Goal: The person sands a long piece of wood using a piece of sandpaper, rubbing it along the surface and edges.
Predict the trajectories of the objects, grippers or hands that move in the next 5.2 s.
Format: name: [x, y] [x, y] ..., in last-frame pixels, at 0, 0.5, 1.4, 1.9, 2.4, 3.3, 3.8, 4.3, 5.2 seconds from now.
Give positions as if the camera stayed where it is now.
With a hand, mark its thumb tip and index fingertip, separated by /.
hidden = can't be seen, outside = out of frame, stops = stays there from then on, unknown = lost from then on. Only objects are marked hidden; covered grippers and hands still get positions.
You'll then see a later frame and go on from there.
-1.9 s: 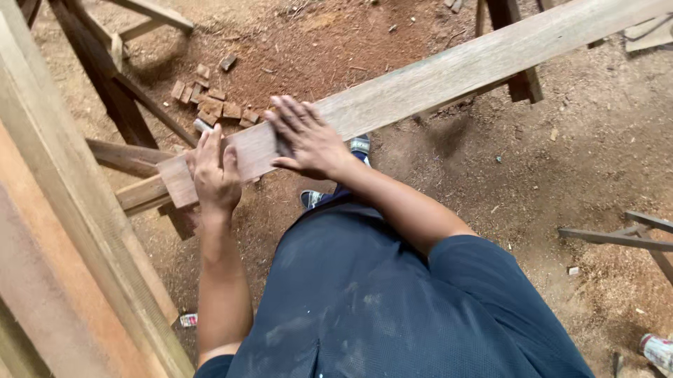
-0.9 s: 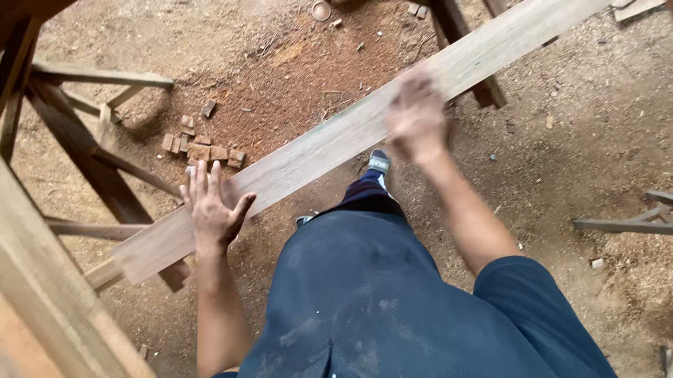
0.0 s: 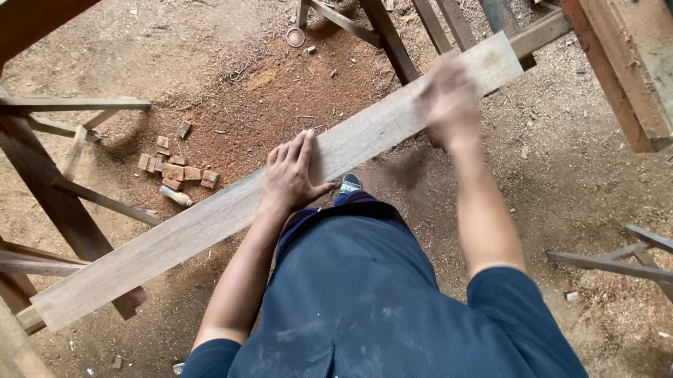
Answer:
long pale wooden plank: [305, 170] [309, 163] [291, 171] [280, 172] [283, 172] [275, 178] [267, 181] [238, 180] [239, 139]
folded piece of sandpaper: [436, 84] [409, 96] [355, 128] [391, 102] [401, 124] [423, 121] [404, 120] [341, 112] [250, 140]
left hand: [334, 190]/[306, 129] [336, 188]/[313, 128] [356, 178]/[333, 115] [353, 176]/[335, 112] [352, 176]/[332, 111] [346, 175]/[326, 111] [351, 182]/[323, 113] [347, 145]/[346, 123] [254, 159]/[251, 139]
right hand: [404, 102]/[426, 69] [397, 101]/[394, 95] [340, 151]/[344, 99] [369, 130]/[390, 78] [383, 157]/[402, 102] [383, 159]/[426, 104] [372, 176]/[394, 109] [376, 100]/[352, 73] [289, 150]/[260, 91]

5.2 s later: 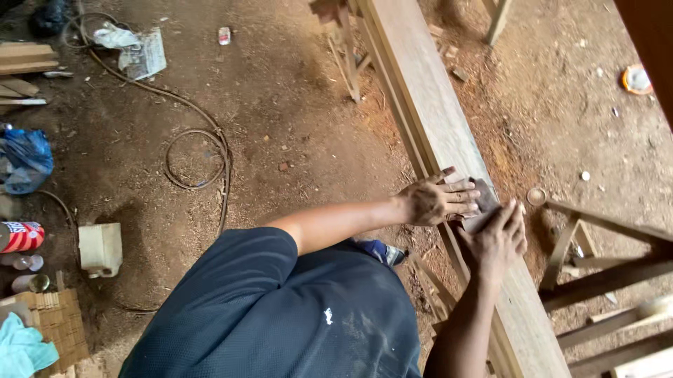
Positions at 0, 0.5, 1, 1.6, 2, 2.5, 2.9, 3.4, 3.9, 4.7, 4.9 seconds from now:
long pale wooden plank: [463, 173] [449, 129] [456, 150] [458, 151] [460, 151] [459, 152] [458, 150] [458, 150] [455, 144] [457, 138] [456, 134]
folded piece of sandpaper: [481, 205] [472, 157] [430, 101] [425, 78] [418, 56] [429, 85] [404, 40] [400, 31] [398, 17] outside outside
left hand: [460, 206]/[478, 203] [453, 170]/[470, 168] [423, 116]/[428, 105] [426, 99]/[440, 91] [423, 81]/[426, 70] [429, 100]/[429, 88] [407, 60]/[409, 49] [394, 47]/[403, 39] [397, 35]/[405, 30] outside outside
right hand: [451, 224]/[514, 203] [443, 192]/[503, 161] [441, 196]/[482, 154] [448, 195]/[497, 153] [450, 195]/[499, 154] [451, 197]/[498, 153] [451, 197]/[497, 153] [452, 196]/[502, 151] [452, 196]/[499, 149] [455, 192]/[502, 147] [455, 189]/[502, 144]

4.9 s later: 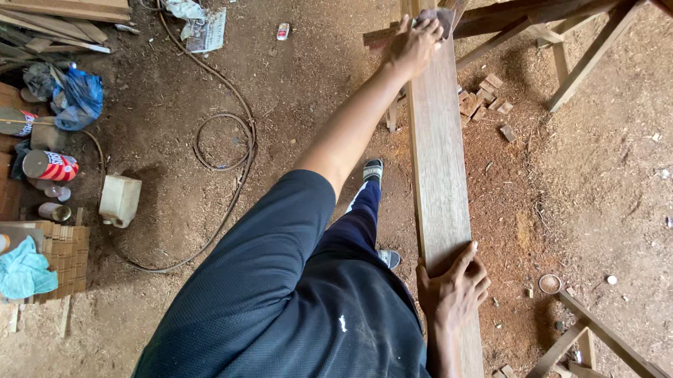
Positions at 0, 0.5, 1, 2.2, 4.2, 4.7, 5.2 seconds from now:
long pale wooden plank: [444, 215] [446, 223] [446, 226] [448, 229] [463, 227] [467, 233] [467, 239]
folded piece of sandpaper: [436, 22] [437, 19] [413, 23] [465, 200] [485, 189] [501, 168] [490, 136]
left hand: [433, 40]/[436, 30] [430, 22]/[435, 13] [413, 24]/[407, 25] [447, 219]/[460, 216] [465, 177]/[481, 175] [484, 180]/[499, 182] [503, 156]/[500, 163]
right hand: [418, 266]/[480, 246] [420, 273]/[480, 247] [420, 270]/[482, 244] [420, 266]/[481, 244] [435, 259]/[498, 232] [438, 261]/[501, 238] [441, 267]/[504, 241]

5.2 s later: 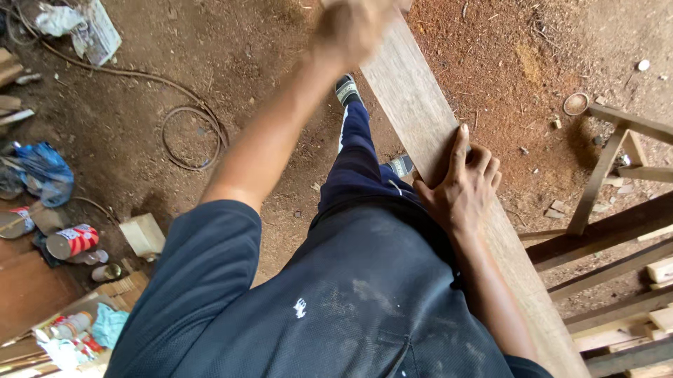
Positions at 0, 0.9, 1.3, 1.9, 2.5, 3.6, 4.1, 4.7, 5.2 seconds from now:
long pale wooden plank: [431, 142] [449, 143] [442, 146] [424, 150] [449, 170] [470, 196] [463, 205] [476, 217] [492, 234]
folded piece of sandpaper: [391, 5] [451, 112] [472, 148] [459, 165] [516, 242] [525, 247] [518, 298] [516, 341] [536, 349]
left hand: [418, 25]/[423, 32] outside [453, 168]/[467, 161] [394, 155]/[461, 97] [400, 166]/[466, 109] [418, 197]/[496, 160] [448, 242]/[527, 249] [443, 236]/[526, 240] [471, 243]/[526, 240]
right hand: [418, 183]/[471, 125] [426, 177]/[501, 131] [417, 187]/[490, 150] [435, 168]/[450, 168] [515, 238]/[526, 228] [519, 262]/[522, 252] [485, 278]/[501, 273] [492, 300]/[516, 298] [509, 327]/[532, 338]

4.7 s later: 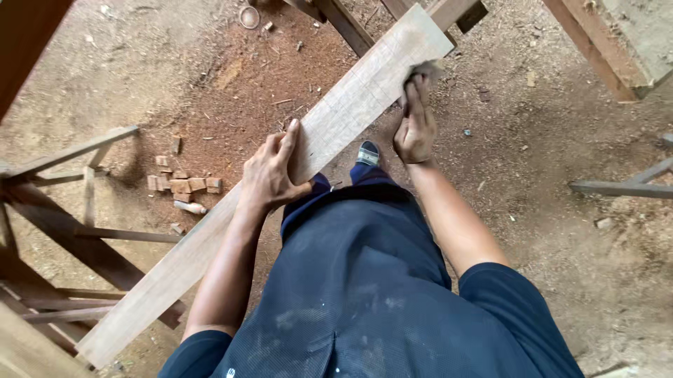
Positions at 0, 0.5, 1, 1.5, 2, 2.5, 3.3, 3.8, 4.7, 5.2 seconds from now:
long pale wooden plank: [279, 173] [280, 165] [280, 165] [276, 176] [258, 180] [261, 173] [259, 175] [247, 177] [239, 210] [248, 189]
folded piece of sandpaper: [421, 80] [403, 77] [421, 64] [365, 90] [350, 79] [304, 130] [317, 109] [343, 41] [266, 185] [123, 274]
left hand: [311, 189]/[291, 121] [297, 177]/[297, 114] [295, 173]/[299, 120] [297, 181]/[289, 132] [240, 220]/[223, 195] [242, 216]/[227, 184] [254, 207]/[226, 189] [244, 204]/[220, 186] [269, 195]/[260, 182] [126, 284]/[112, 284]
right hand: [379, 116]/[367, 97] [388, 108]/[385, 90] [397, 95]/[387, 83] [356, 92]/[349, 93] [359, 73]/[354, 78] [328, 143]/[313, 128] [349, 114]/[335, 82] [338, 91]/[322, 91] [266, 165]/[267, 151] [272, 164]/[272, 132]

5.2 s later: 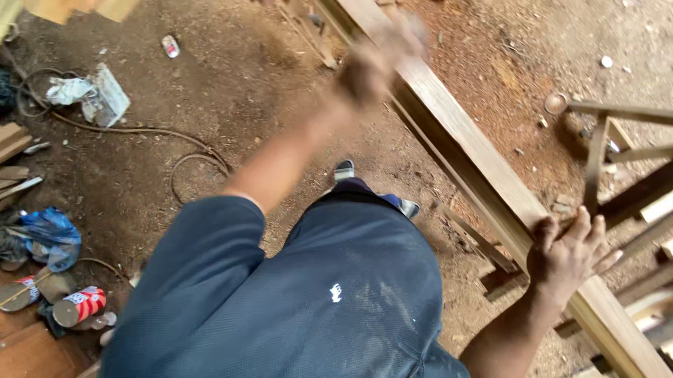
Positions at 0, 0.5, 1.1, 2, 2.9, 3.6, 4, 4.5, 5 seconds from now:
long pale wooden plank: [489, 168] [471, 140] [471, 143] [473, 127] [525, 170] [520, 172] [527, 178] [524, 172] [506, 151]
folded piece of sandpaper: [405, 37] [347, 11] outside [378, 7] [386, 22] [431, 70] [502, 144] [517, 131] [491, 122]
right hand: [545, 213]/[572, 206] [483, 183]/[524, 187] [485, 183]/[527, 186] [504, 176]/[532, 192] [513, 183]/[554, 191] [531, 176]/[546, 183] [496, 202]/[564, 158] [490, 141]/[506, 115] [461, 121]/[482, 106]

